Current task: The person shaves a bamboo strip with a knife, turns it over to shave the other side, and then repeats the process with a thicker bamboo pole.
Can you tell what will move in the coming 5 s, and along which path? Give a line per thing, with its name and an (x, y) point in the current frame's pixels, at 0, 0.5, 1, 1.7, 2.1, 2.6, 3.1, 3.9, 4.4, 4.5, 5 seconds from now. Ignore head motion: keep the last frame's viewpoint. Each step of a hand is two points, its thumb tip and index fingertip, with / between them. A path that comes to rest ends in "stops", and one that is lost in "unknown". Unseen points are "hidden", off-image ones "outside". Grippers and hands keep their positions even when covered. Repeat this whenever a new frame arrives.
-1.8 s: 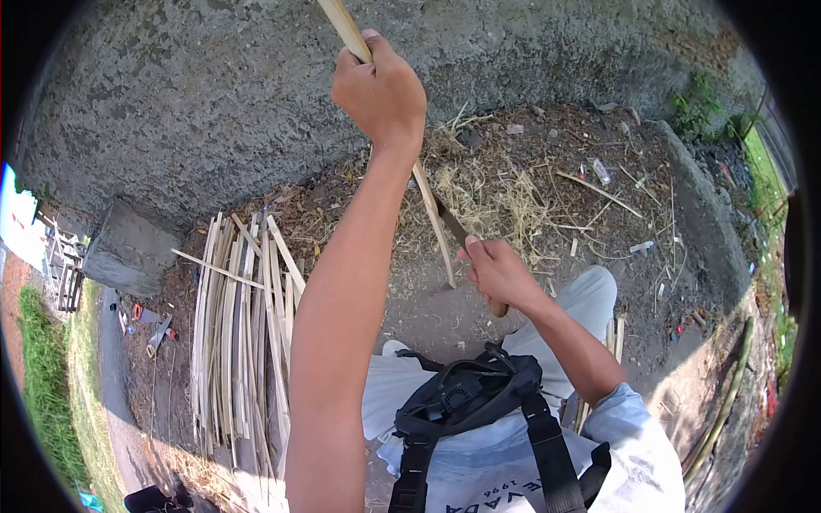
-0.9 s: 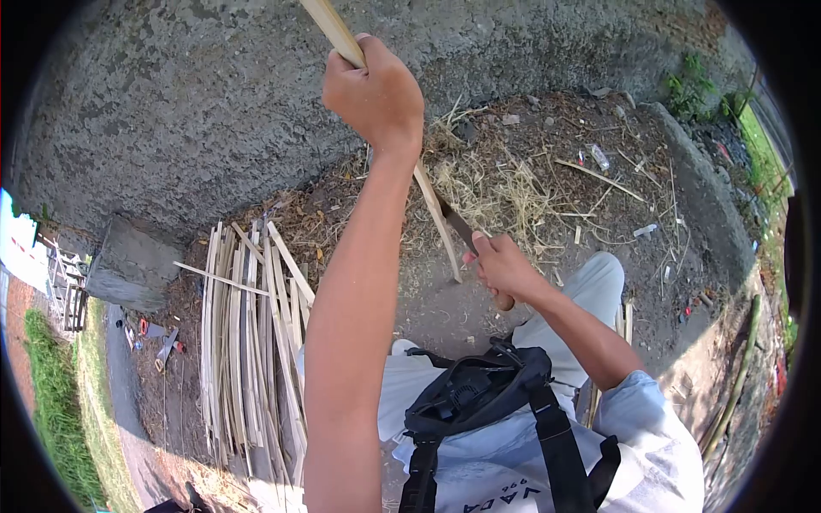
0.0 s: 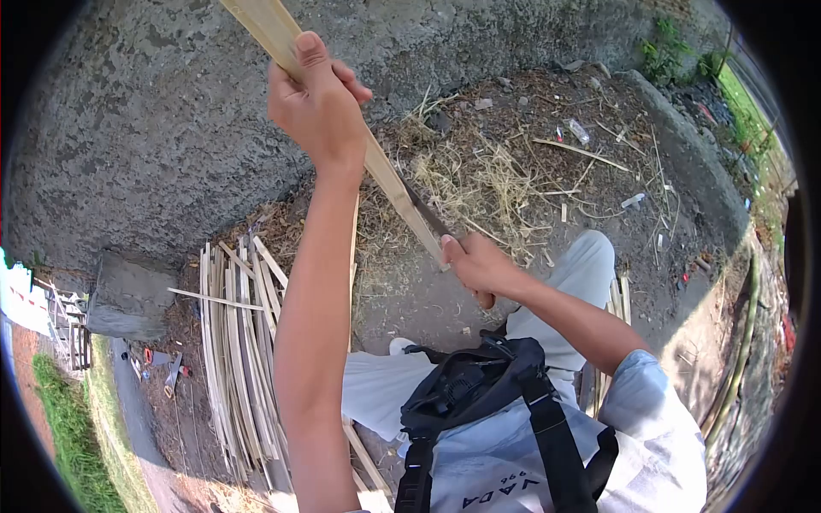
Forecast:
long bamboo strip: (373, 154) (388, 188) (381, 165) (413, 197) (387, 194) (414, 194) (387, 167) (373, 209) (366, 231) (366, 232) (349, 233)
knife with wooden handle: (439, 228) (436, 204) (432, 198) (437, 193) (433, 214) (445, 226) (423, 208) (429, 254) (439, 253) (418, 258) (451, 269)
left hand: (308, 30)/(323, 59) (334, 36)/(341, 70) (320, 31)/(328, 73) (368, 25)/(369, 63) (320, 33)/(347, 54) (363, 21)/(383, 48) (308, 58)/(318, 92) (220, 147)/(259, 152) (202, 203)/(247, 193) (202, 200)/(250, 191) (182, 214)/(232, 199)
right hand: (446, 238)/(452, 265) (445, 211)/(443, 250) (444, 197)/(445, 240) (438, 205)/(426, 228) (440, 223)/(435, 247) (444, 229)/(446, 253) (438, 231)/(434, 258) (447, 265)/(447, 292) (450, 259)/(449, 284) (442, 266)/(439, 288) (450, 274)/(452, 292)

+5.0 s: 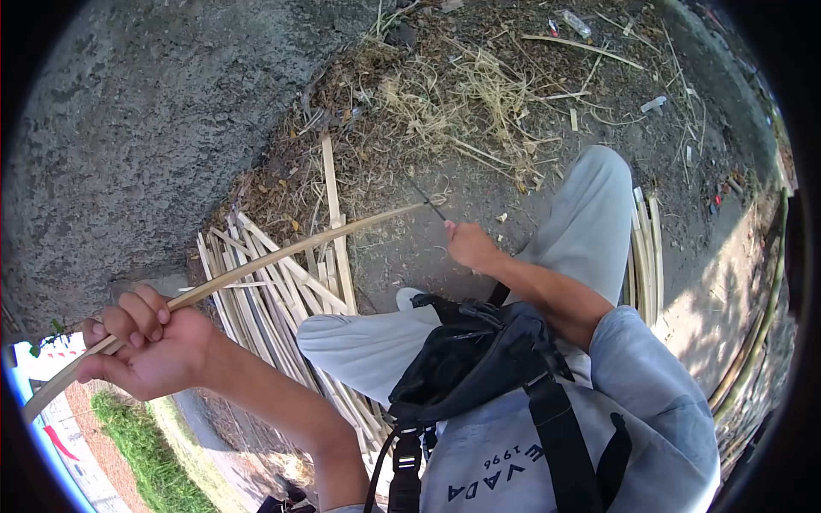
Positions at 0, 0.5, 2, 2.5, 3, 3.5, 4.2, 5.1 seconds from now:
long bamboo strip: (244, 271) (217, 278) (172, 300) (171, 308) (155, 342) (167, 310) (163, 302) (163, 335)
knife with wooden handle: (440, 214) (419, 224) (446, 221) (445, 220) (426, 226) (445, 230) (468, 245) (495, 203)
left hand: (71, 376)/(97, 324) (81, 362)/(100, 314) (73, 364)/(98, 313) (80, 371)/(102, 325) (78, 407)/(96, 358) (56, 367)/(90, 324) (55, 326)/(84, 304) (63, 359)/(95, 327)
right hand: (439, 222)/(447, 240) (435, 235)/(447, 254) (455, 231)/(472, 250) (455, 232)/(472, 249) (442, 239)/(459, 254) (457, 245)/(471, 258) (480, 258)/(497, 259) (503, 196)/(521, 198)

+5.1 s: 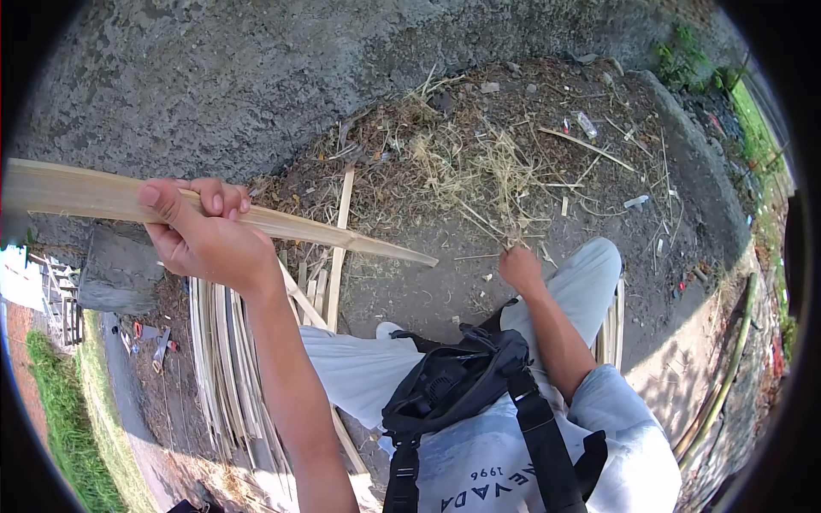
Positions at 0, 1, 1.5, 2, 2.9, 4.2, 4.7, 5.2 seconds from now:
long bamboo strip: (272, 223) (256, 231) (307, 136) (322, 101) (363, 165) (304, 190) (248, 210) (255, 208)
knife with wooden handle: (491, 255) (509, 246) (508, 254) (489, 227) (429, 223) (398, 219) (396, 240) (390, 236)
left hand: (138, 185)/(182, 189) (132, 195)/(176, 201) (253, 32)/(242, 24) outside/(287, 4) outside/(317, 23) (160, 81)/(226, 91) (126, 146)/(170, 143) (137, 149)/(173, 143)
right hand: (500, 250)/(512, 256) (505, 252)/(517, 261) (502, 256)/(512, 265) (497, 240)/(497, 256) (439, 230)/(443, 264) (419, 242)/(430, 272) (407, 256)/(422, 282) (404, 258)/(418, 281)

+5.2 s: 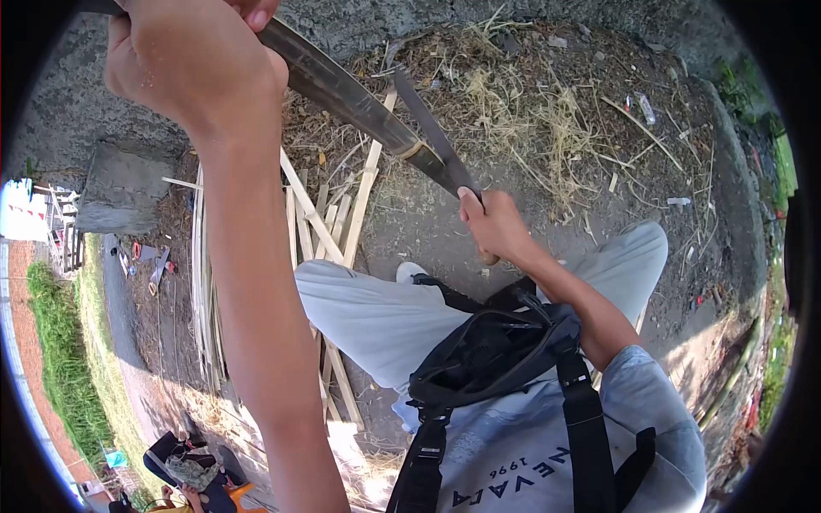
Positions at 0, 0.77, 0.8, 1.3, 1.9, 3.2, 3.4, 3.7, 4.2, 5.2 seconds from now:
long bamboo strip: (316, 77) (373, 60) (375, 53) (367, 70) (376, 24) (436, 2) (425, 58) (384, 112) (469, 140) (352, 182)
knife with wooden handle: (453, 167) (476, 196) (480, 200) (481, 202) (494, 217) (510, 203) (484, 199) (469, 198) (486, 202) (461, 206)
right hand: (467, 196)/(477, 226) (483, 220)/(489, 237) (483, 222)/(490, 239) (490, 222)/(498, 241) (495, 231)/(501, 254) (506, 214)/(511, 234) (500, 212)/(496, 231) (489, 217)/(485, 241) (496, 213)/(491, 245) (468, 212)/(467, 230)

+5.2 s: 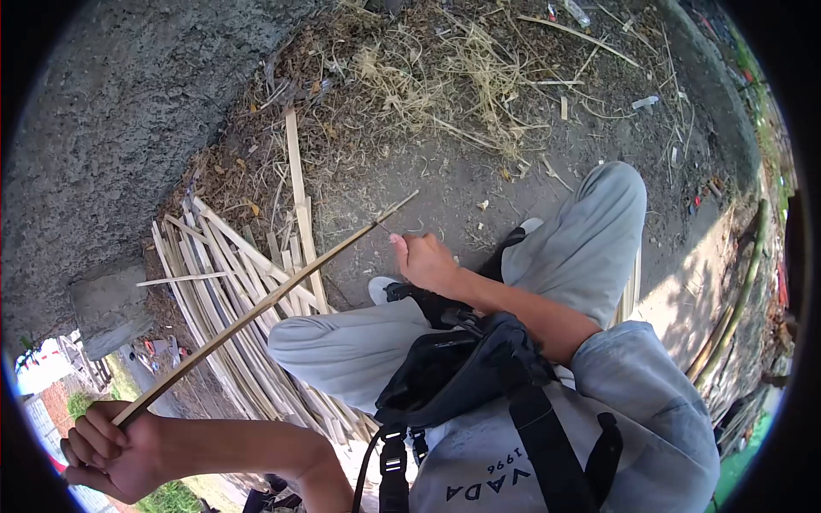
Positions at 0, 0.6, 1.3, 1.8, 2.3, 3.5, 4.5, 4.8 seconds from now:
long bamboo strip: (244, 321) (249, 335) (237, 323) (218, 348) (189, 381) (167, 420) (127, 465) (101, 453)
knife with wooden handle: (387, 231) (386, 236) (411, 224) (433, 218) (429, 220) (442, 221) (530, 177) (556, 177)
right hand: (395, 238)/(406, 250) (400, 244)/(410, 260) (419, 226)/(429, 242) (445, 230)/(455, 245) (444, 231)/(458, 244) (454, 233)/(468, 244) (533, 226)/(537, 234) (539, 199)/(544, 207)

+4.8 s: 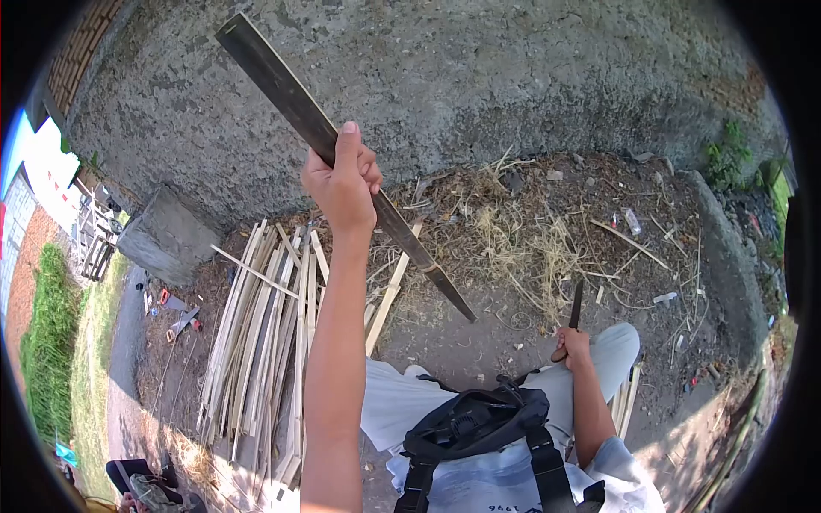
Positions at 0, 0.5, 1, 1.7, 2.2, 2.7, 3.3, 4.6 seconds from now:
long bamboo strip: (381, 205) (393, 199) (387, 205) (435, 214) (452, 221) (461, 233) (427, 103) (407, 174)
left hand: (349, 124)/(346, 149) (362, 113)/(359, 139) (360, 113)/(355, 145) (423, 100)/(417, 127) (450, 97)/(441, 124) (454, 96)/(448, 122) (450, 101)/(441, 99) (453, 159)/(416, 155)
right hand: (560, 329)/(562, 334) (559, 329)/(562, 335) (553, 330)/(556, 337) (553, 333)/(555, 341) (552, 335)/(555, 343) (551, 336)/(554, 343) (551, 336)/(553, 344) (551, 339)/(553, 350)

